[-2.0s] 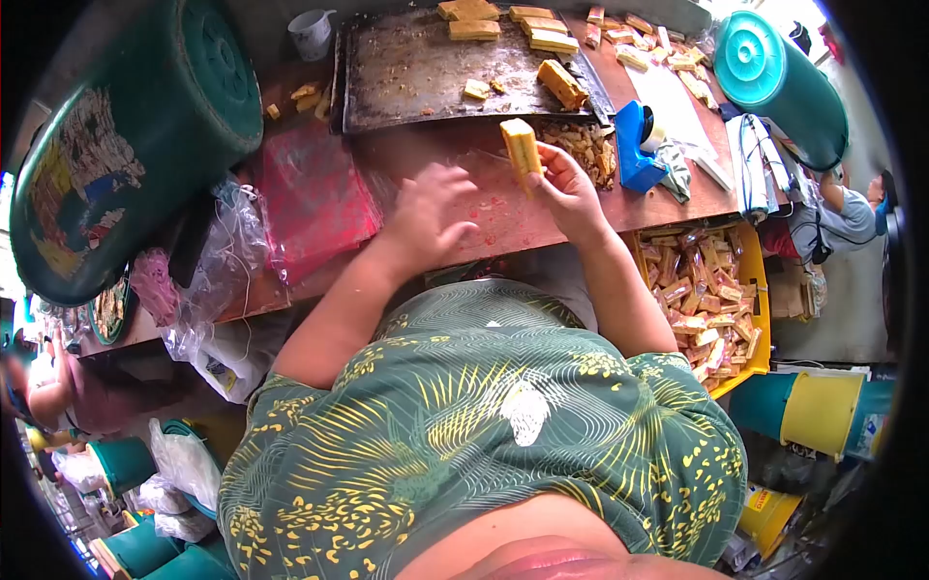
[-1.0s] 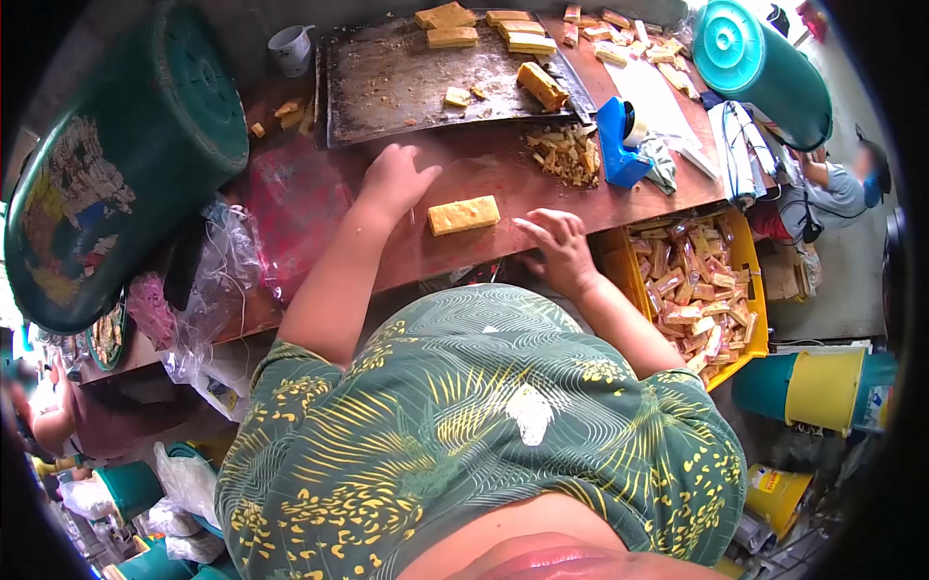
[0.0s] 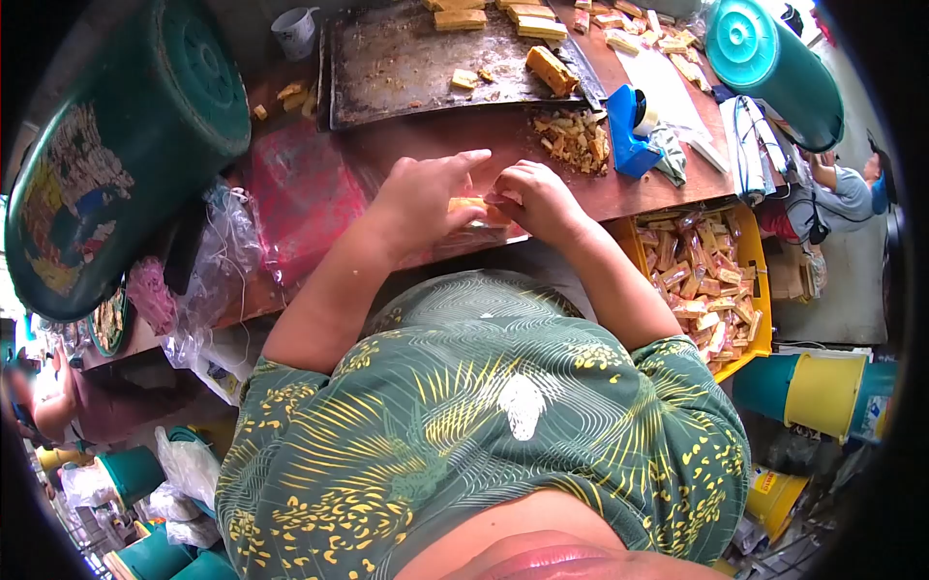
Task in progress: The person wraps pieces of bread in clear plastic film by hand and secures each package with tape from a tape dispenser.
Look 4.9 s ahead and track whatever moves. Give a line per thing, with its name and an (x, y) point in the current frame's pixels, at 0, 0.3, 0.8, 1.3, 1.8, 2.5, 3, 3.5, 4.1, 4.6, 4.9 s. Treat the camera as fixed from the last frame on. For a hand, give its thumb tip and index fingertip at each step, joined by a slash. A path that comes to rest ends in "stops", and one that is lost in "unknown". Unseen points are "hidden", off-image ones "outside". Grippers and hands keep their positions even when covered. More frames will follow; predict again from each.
golden bread piece: (472, 210) (475, 214) (475, 214) (471, 207) (476, 207) (473, 205) (473, 205) (473, 210) (489, 187) (495, 201) (495, 201)
clear plastic film with red print: (482, 212) (476, 211) (479, 211) (469, 203) (473, 203) (474, 194) (475, 197) (476, 203) (512, 171) (526, 177) (525, 182)
left hand: (475, 199)/(487, 160) (462, 190)/(465, 167) (464, 165)/(468, 152) (461, 204)/(483, 173) (460, 215)/(474, 176) (430, 204)/(431, 188) (427, 208)/(422, 200) (423, 196)/(420, 203) (467, 198)/(474, 171) (497, 232)/(485, 176) (495, 232)/(487, 176)
right hand: (496, 209)/(496, 192) (500, 251)/(507, 200) (503, 256)/(489, 247) (501, 206)/(506, 196) (499, 217)/(502, 208) (503, 210)/(502, 199) (514, 205)/(518, 200) (518, 207)/(511, 205) (512, 218)/(503, 200) (635, 142)/(644, 126) (650, 129)/(641, 138)

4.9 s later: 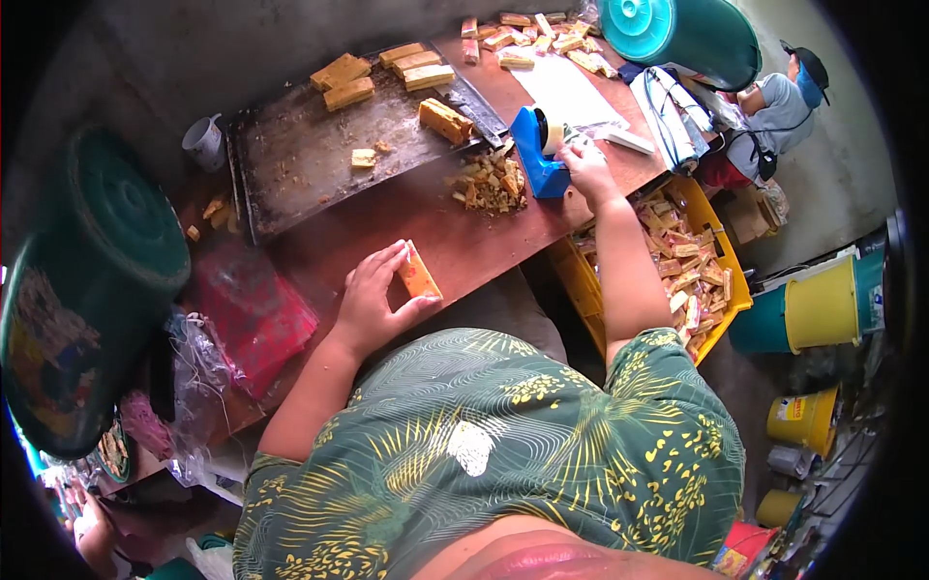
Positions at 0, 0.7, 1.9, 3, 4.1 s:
left hand: (427, 304)/(405, 253) (413, 298)/(403, 250) (408, 294)/(402, 270) (408, 293)/(403, 271) (408, 296)/(400, 278)
right hand: (559, 143)/(553, 155) (427, 319)/(429, 299) (556, 156)/(556, 154) (557, 157)/(556, 147) (572, 194)/(566, 190)

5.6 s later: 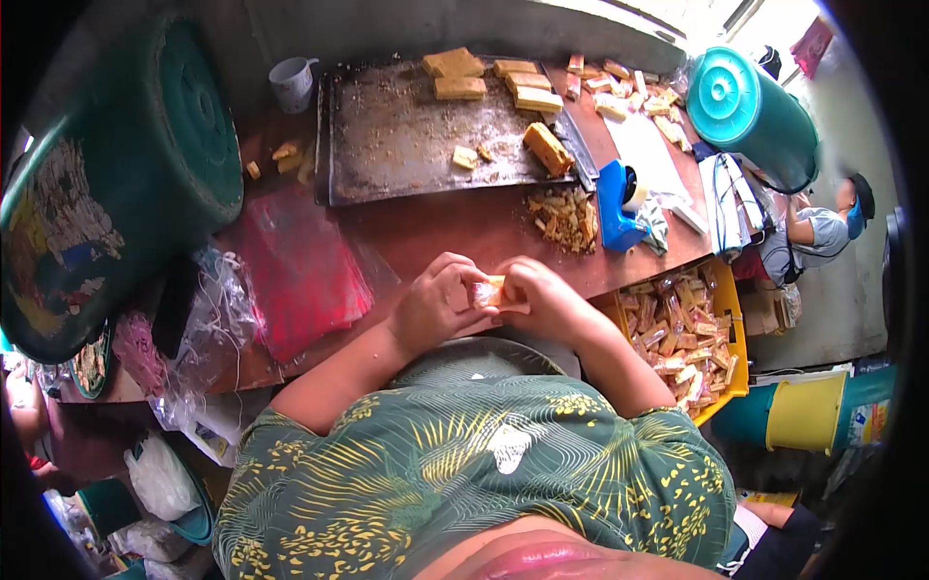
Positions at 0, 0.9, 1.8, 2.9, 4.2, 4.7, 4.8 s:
golden bread piece: (460, 88) (459, 83) (541, 220) (540, 222) (450, 259) (457, 269) (457, 269)
clear plastic film with red print: hidden hidden (311, 261) (311, 262) (452, 291) stops
left hand: (494, 316)/(480, 277) (452, 253)/(453, 241) (322, 259)/(313, 258) (327, 293)/(321, 299) (431, 310)/(407, 256) (431, 302)/(407, 251) (419, 261)/(404, 235)
right hand: (497, 317)/(517, 298) (466, 93)/(474, 74) (560, 228)/(536, 218) (558, 230)/(536, 220) (463, 277)/(456, 244) (482, 301)/(479, 265) (487, 343)/(474, 315)

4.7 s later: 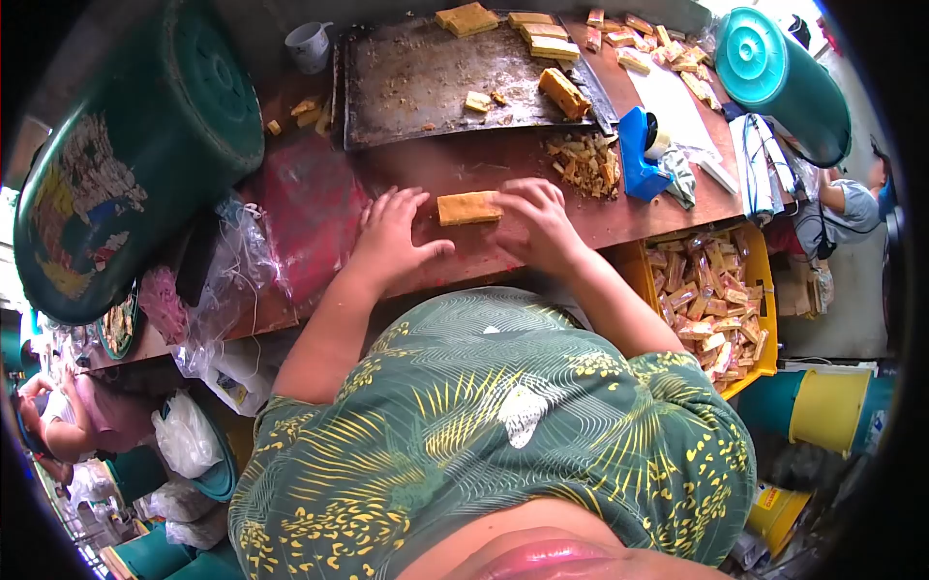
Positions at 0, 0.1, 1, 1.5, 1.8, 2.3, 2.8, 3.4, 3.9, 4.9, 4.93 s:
golden bread piece: (469, 207) (469, 207) (484, 221) (485, 219) (479, 218) (477, 220) (475, 221) (483, 188) (499, 221) (505, 230) (504, 231)
clear plastic film with red print: (466, 225) (463, 224) (486, 214) (485, 219) (482, 215) (481, 220) (477, 222) (483, 192) (500, 221) (506, 230) (504, 231)
left hand: (444, 241)/(421, 192) (431, 199)/(417, 176) (473, 214)/(492, 172) (463, 224)/(468, 178) (432, 217)/(440, 213) (432, 220)/(425, 215) (437, 238)/(443, 228) (460, 189)/(459, 176) (496, 254)/(495, 195) (500, 257)/(508, 205) (500, 256)/(507, 204)
right hand: (495, 239)/(490, 202) (501, 284)/(486, 253) (505, 213)/(510, 198) (509, 219)/(514, 214) (520, 203)/(513, 210) (519, 219)/(527, 214) (519, 240)/(511, 233) (493, 250)/(515, 194) (530, 239)/(527, 207) (550, 231)/(550, 230) (536, 243)/(538, 238)

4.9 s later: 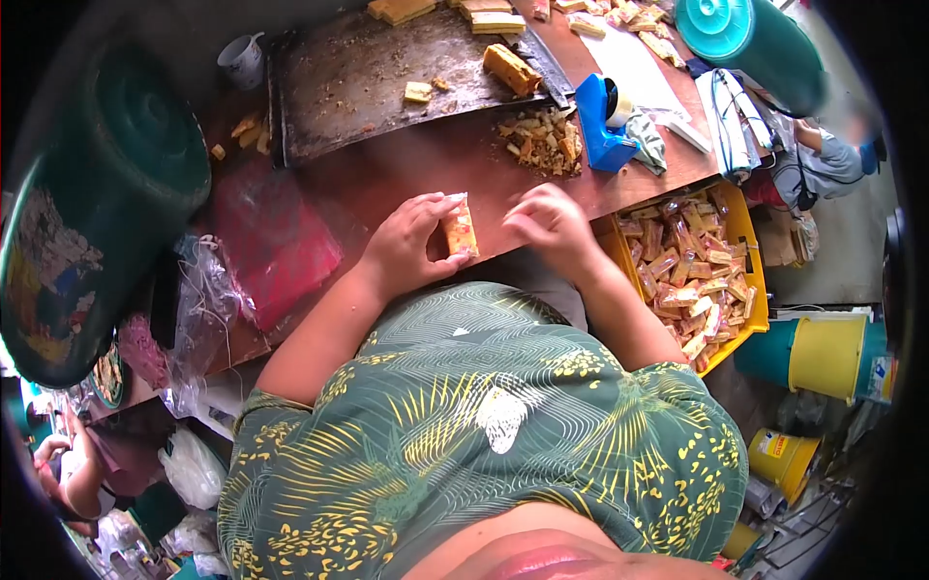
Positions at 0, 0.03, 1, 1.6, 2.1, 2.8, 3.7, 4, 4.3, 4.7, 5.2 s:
golden bread piece: (460, 228) (459, 229) (606, 25) hidden hidden hidden hidden hidden hidden hidden hidden
golden bread piece: (408, 10) (408, 10) (408, 10) (408, 10) (408, 10) (402, 21) (454, 91) (519, 139) (507, 143) stops
golden bread piece: (390, 4) (390, 4) (390, 4) (390, 4) (390, 4) (393, 1) (402, 20) stops
clear plastic film with red print: (460, 228) (459, 229) (606, 25) hidden hidden hidden hidden hidden hidden hidden hidden
left hand: (460, 255)/(459, 200) (459, 255)/(459, 200) (285, 255)/(257, 196) unknown
right hand: (509, 222)/(510, 220) (495, 236)/(498, 231) (631, 94)/(652, 87) (503, 217)/(499, 195) (479, 130)/(472, 103) (416, 26)/outside (469, 107)/(462, 73) (540, 153)/(518, 137) (529, 151)/(504, 136) stops

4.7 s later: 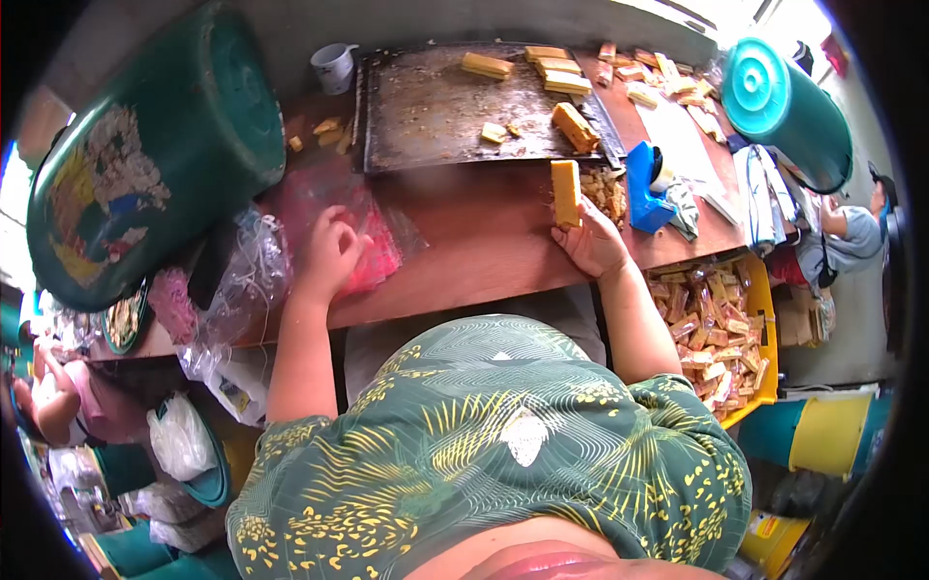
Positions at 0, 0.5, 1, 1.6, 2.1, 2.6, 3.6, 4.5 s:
golden bread piece: (566, 193) (564, 193) (565, 194) (564, 194) (566, 197) (512, 198) (506, 209) (488, 234)
clear plastic film with red print: (337, 220) (341, 229) (341, 226) (343, 223) (479, 252) (471, 246) (484, 247) (485, 254)
left hand: (362, 237)/(348, 241) (341, 242)/(341, 245) (361, 250)/(350, 249) (305, 193)/(317, 194) (456, 230)/(446, 203) (451, 226)/(421, 197) (472, 229)/(449, 240) (462, 282)/(441, 222)
right hand: (582, 204)/(565, 188) (581, 203)/(562, 189) (580, 205)/(562, 190) (579, 204)/(562, 189) (580, 212)/(564, 191) (520, 207)/(509, 186) (505, 221)/(508, 199) (504, 250)/(494, 215)

